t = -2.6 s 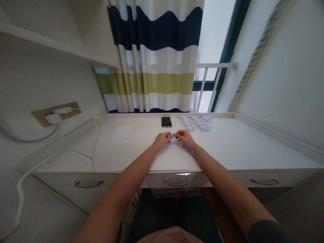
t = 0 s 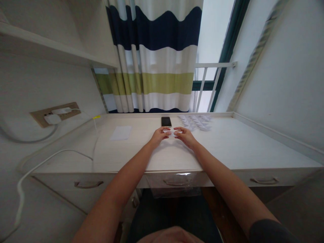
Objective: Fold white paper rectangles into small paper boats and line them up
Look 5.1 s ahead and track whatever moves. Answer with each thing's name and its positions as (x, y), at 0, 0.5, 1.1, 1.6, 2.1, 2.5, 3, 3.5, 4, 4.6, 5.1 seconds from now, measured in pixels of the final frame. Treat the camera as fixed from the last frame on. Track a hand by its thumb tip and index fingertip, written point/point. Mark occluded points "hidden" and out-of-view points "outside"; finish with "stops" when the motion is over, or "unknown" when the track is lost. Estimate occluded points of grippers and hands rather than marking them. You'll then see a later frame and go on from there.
left hand: (172, 133)/(170, 130) (171, 133)/(170, 130) (170, 131)/(169, 132) (169, 129)/(170, 129) (165, 126)/(167, 126) (164, 127)/(167, 126) (165, 127)/(168, 127) (167, 128)/(169, 128) (166, 126)/(168, 128) (171, 130)/(171, 131) (173, 134)/(172, 132)
right hand: (175, 134)/(174, 130) (174, 135)/(174, 134) (174, 135)/(174, 133) (174, 134)/(175, 133) (176, 131)/(176, 132) (178, 128)/(177, 127) (179, 126)/(177, 127) (180, 127)/(178, 128) (181, 125)/(178, 129) (172, 137)/(172, 137) (173, 136)/(173, 135)

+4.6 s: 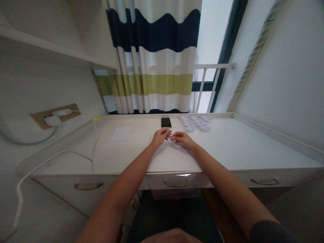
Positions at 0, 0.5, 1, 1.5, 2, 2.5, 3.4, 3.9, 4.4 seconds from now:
right hand: (172, 138)/(172, 138) (173, 137)/(173, 136) (174, 135)/(175, 136) (174, 135)/(175, 136) (175, 134)/(176, 135) (175, 134)/(174, 134) (176, 132)/(177, 132) stops

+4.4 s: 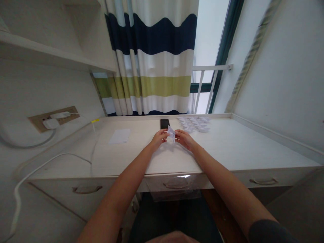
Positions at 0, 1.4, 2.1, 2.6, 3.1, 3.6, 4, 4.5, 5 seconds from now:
white folded paper boat: (171, 134) (171, 133) (197, 120) (213, 116) (212, 120) stops
left hand: (170, 134)/(170, 131) (165, 132)/(165, 133) (190, 118)/(190, 119) (207, 115)/(207, 116) (206, 120)/(207, 120) stops
right hand: (176, 133)/(176, 133) (178, 131)/(179, 132) (204, 117)/(204, 119) (221, 114)/(221, 114) (217, 121)/(218, 121) (216, 121)/(216, 121) stops

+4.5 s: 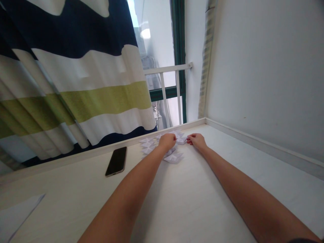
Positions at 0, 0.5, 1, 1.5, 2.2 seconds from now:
left hand: (174, 140)/(176, 140) (175, 139)/(175, 139) (167, 134)/(168, 135) (93, 154)/(101, 153) (4, 230)/(19, 218)
right hand: (187, 137)/(187, 138) (188, 137)/(187, 137) (185, 130)/(185, 132) (121, 145)/(123, 148) (20, 219)/(35, 202)

